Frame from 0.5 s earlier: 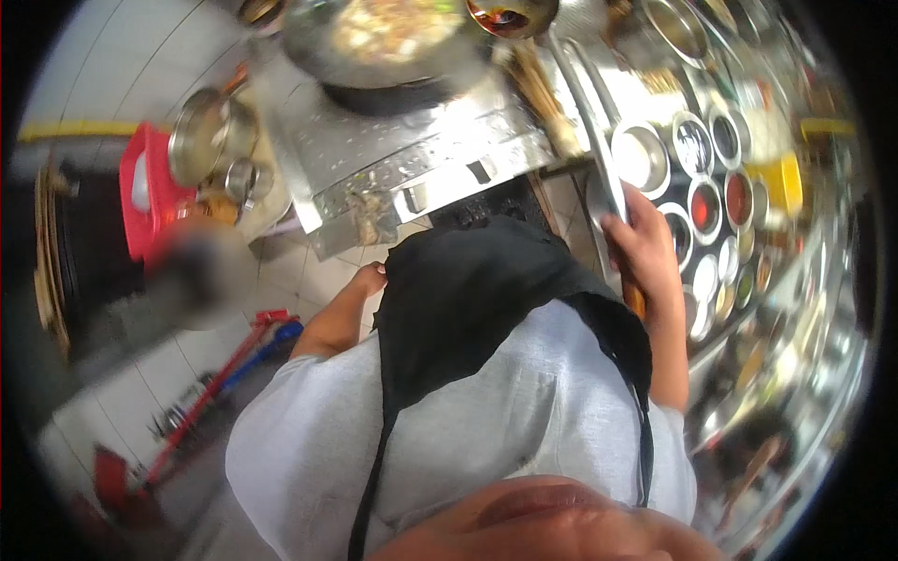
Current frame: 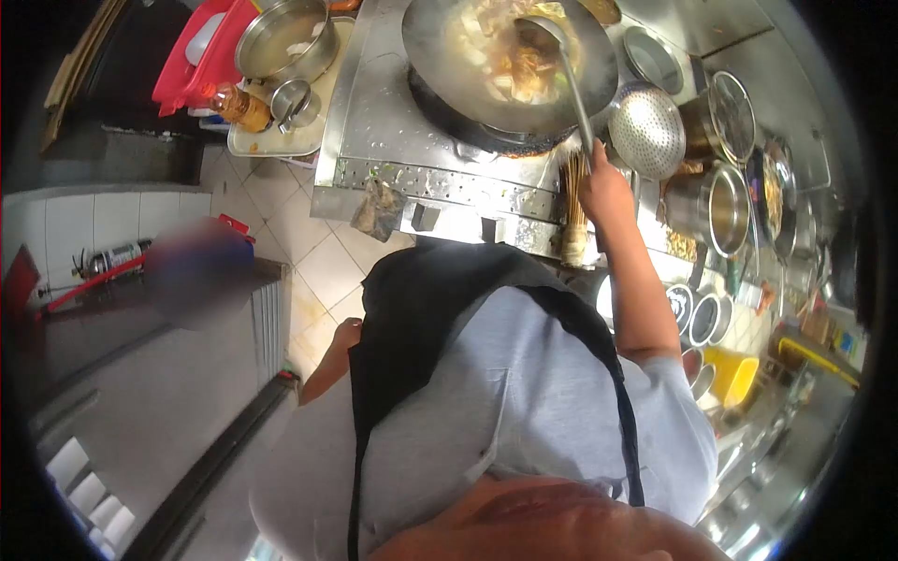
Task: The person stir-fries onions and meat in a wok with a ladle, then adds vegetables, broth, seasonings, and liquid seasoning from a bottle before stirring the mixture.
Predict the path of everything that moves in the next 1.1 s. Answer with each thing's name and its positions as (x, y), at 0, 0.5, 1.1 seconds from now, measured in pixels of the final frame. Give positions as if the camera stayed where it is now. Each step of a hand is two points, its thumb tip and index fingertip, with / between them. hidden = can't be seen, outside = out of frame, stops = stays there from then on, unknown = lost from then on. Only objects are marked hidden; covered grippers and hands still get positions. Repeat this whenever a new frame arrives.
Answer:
long metal ladle with wooden handle: (575, 101) (584, 99) (555, 115)
right hand: (591, 175)/(600, 145) (589, 161)/(596, 136) (580, 153)/(582, 157)

